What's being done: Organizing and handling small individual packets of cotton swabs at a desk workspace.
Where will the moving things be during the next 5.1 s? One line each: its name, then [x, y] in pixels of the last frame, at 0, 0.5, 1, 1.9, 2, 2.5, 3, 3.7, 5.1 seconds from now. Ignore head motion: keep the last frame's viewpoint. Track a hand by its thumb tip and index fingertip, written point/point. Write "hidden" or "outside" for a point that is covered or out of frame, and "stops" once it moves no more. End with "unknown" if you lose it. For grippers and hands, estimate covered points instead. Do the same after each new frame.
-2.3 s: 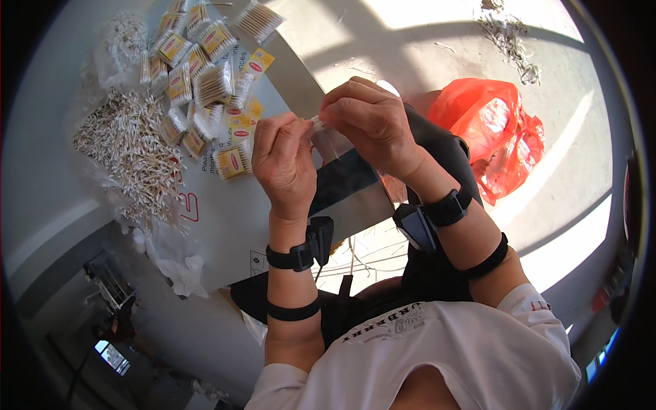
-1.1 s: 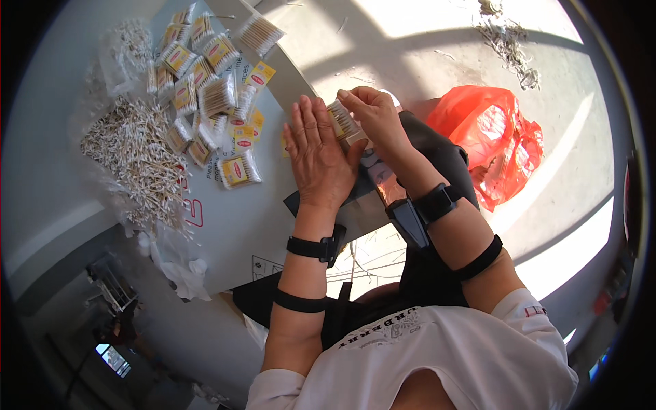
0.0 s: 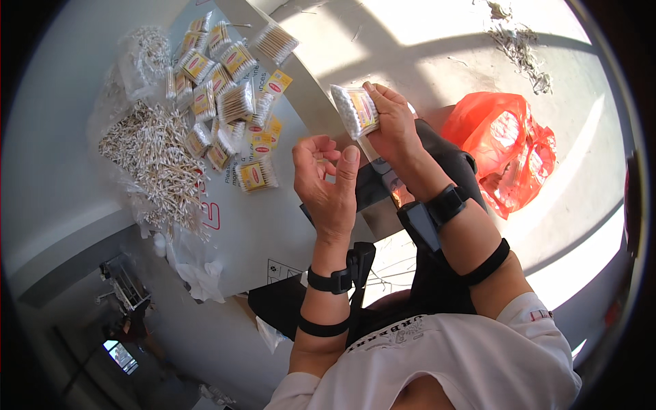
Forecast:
clear cotton swab packet with yellow label: [356, 110] [355, 113] [351, 112] [167, 84] hidden hidden hidden hidden hidden
clear cotton swab packet with yellow label: [196, 66] [196, 66] [196, 66] [196, 66] [196, 66] [205, 75] [339, 134] [349, 135] hidden
left hand: [349, 147]/[325, 140] [384, 113]/[362, 130] [369, 103]/[344, 129] [177, 87]/[154, 83] [187, 72]/[167, 62] [209, 92]/[196, 81] [334, 145]/[333, 129] [362, 146]/[333, 115] unknown
right hand: [368, 81]/[358, 92] [360, 83]/[350, 97] [363, 81]/[353, 93] [354, 91]/[347, 108] [347, 95]/[342, 110] [336, 108]/[337, 98] [341, 132]/[345, 128] [354, 111]/[367, 125] [360, 116]/[366, 132]

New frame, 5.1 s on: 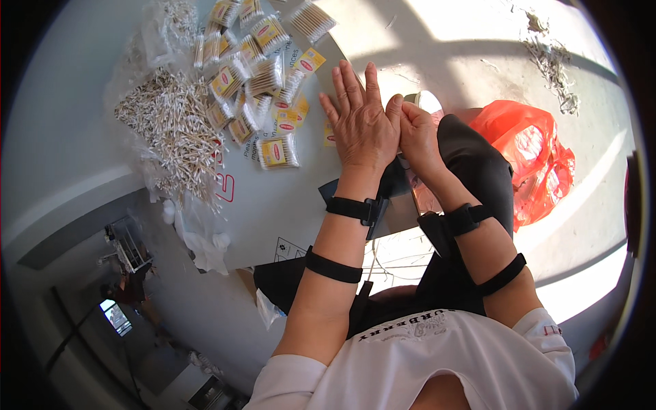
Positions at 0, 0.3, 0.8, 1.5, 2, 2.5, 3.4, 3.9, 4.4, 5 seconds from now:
clear cotton swab packet with yellow label: hidden [387, 135] [384, 117] [387, 119] [393, 114] [400, 114] [400, 111] [364, 127] hidden hidden
right hand: [392, 105]/[395, 121] [392, 102]/[394, 118] [405, 88]/[393, 103] [400, 88]/[387, 101] [405, 84]/[390, 98] [411, 83]/[394, 94] [411, 79]/[395, 90] [384, 96]/[390, 111] [383, 109]/[388, 123] [384, 109]/[389, 123]

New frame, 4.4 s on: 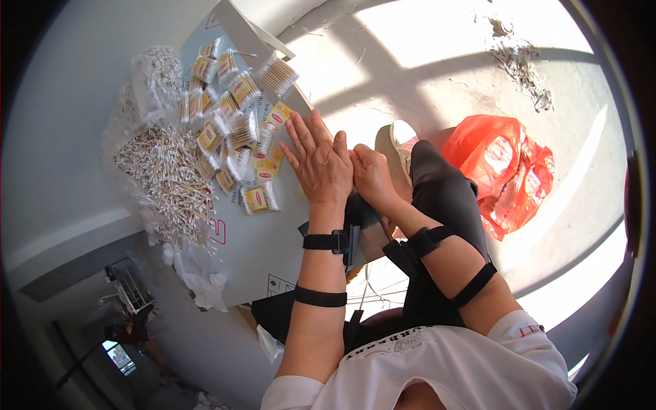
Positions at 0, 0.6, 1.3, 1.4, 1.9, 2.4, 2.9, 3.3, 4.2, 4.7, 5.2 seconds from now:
clear cotton swab packet with yellow label: hidden hidden [333, 169] [333, 164] [320, 159] [324, 170] [326, 152] [325, 152] [329, 153] stops
left hand: [343, 131]/[310, 112] [334, 129]/[307, 112] [311, 154]/[294, 142] [313, 158]/[304, 153] [327, 162]/[317, 157] [311, 172]/[308, 158] [329, 169]/[299, 142] [354, 173]/[313, 143] [341, 178]/[310, 140] unknown
right hand: [347, 150]/[354, 162] [348, 150]/[356, 162] [349, 137]/[352, 152] [353, 132]/[354, 150] [358, 125]/[354, 145] [345, 140]/[345, 148] [351, 150]/[357, 155] [349, 154]/[355, 156] [359, 156]/[362, 143] [353, 159]/[355, 154] [351, 155]/[354, 158]

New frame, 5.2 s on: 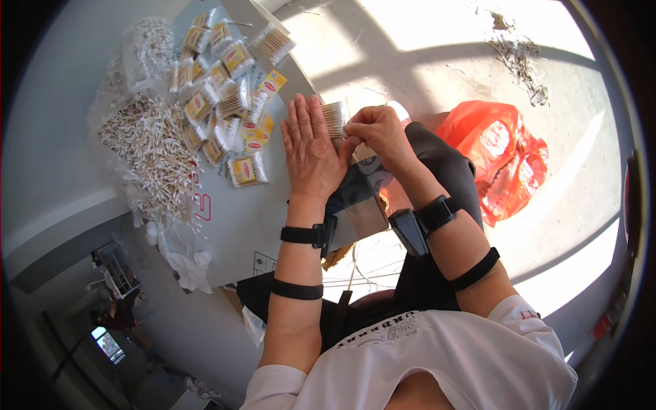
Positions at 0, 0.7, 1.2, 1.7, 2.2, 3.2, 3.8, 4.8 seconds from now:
clear cotton swab packet with yellow label: [327, 121] [320, 121] [320, 120] [326, 118] [322, 112] [324, 125] [320, 126] [180, 74]
left hand: [351, 138]/[313, 96] [303, 145]/[297, 130] [307, 144]/[301, 131] [309, 144]/[292, 127] [331, 121]/[303, 114] [331, 129]/[313, 121] [329, 126]/[307, 121] [169, 94]/[171, 97]
right hand: [346, 127]/[349, 130] [329, 114]/[340, 110] [328, 115]/[336, 108] [336, 107]/[341, 110] [346, 104]/[333, 95] [341, 111]/[328, 98] [339, 114]/[323, 101] [328, 116]/[321, 120]

